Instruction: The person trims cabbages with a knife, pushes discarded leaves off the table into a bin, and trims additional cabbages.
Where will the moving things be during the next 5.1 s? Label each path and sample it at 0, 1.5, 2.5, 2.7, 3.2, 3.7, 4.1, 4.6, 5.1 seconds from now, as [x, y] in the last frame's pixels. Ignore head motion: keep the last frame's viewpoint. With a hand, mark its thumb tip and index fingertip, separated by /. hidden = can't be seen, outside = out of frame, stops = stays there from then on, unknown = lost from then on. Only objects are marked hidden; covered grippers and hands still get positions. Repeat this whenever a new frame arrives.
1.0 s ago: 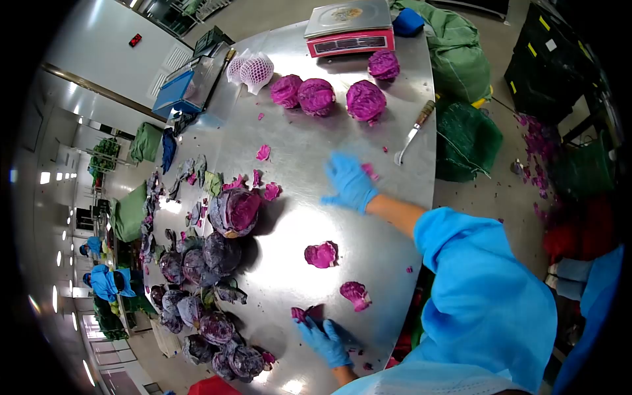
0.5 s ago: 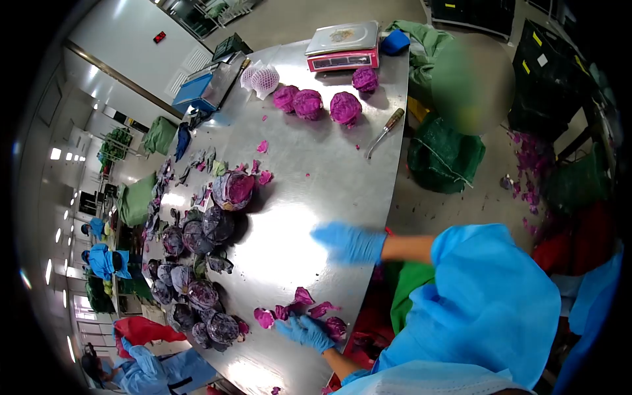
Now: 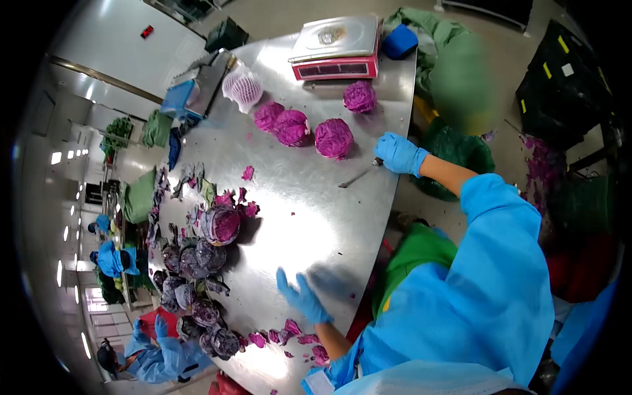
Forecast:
curved knife with wooden handle: [367, 170] [373, 162] [352, 185] [347, 190] [264, 279] [285, 286] [290, 293] [284, 287] [291, 282]
large untrimmed red cabbage: [221, 224] [221, 224] [225, 221] [238, 241] [290, 304] stops
trimmed purple cabbage: [334, 138] [327, 133] [319, 128] stops
left hand: [298, 277]/[281, 271] [327, 147]/[312, 145] [217, 198]/[208, 210] [226, 228]/[213, 235] [281, 319]/[268, 317] [295, 309]/[260, 316] [288, 303]/[259, 309] [282, 302]/[259, 306] [280, 304]/[258, 306]
right hand: [383, 161]/[381, 157] [334, 146]/[331, 110] [371, 162]/[366, 154] [335, 180]/[331, 186] [275, 289]/[275, 283] [302, 290]/[288, 281] [302, 289]/[296, 284] [297, 287]/[295, 283] [301, 281]/[303, 276]

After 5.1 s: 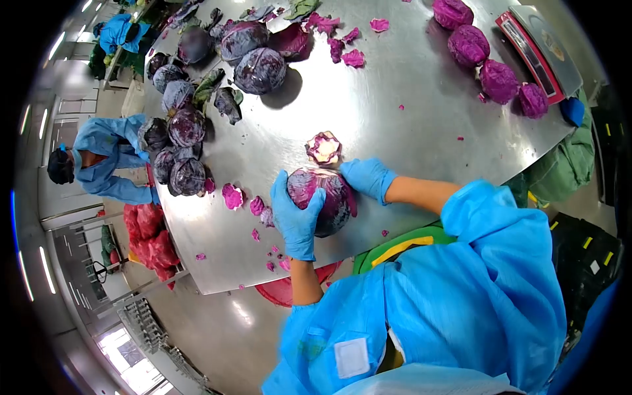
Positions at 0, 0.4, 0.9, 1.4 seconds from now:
curved knife with wooden handle: [334, 169] [314, 199] [325, 169] hidden
large untrimmed red cabbage: [321, 200] [300, 234] [315, 210] [317, 209]
left hand: [318, 193]/[283, 173] [296, 242]/[270, 233] [316, 213]/[291, 204] [339, 200]/[296, 201]
right hand: [346, 175]/[349, 171] [318, 214]/[318, 203] [342, 178]/[338, 153] [355, 175]/[338, 150]

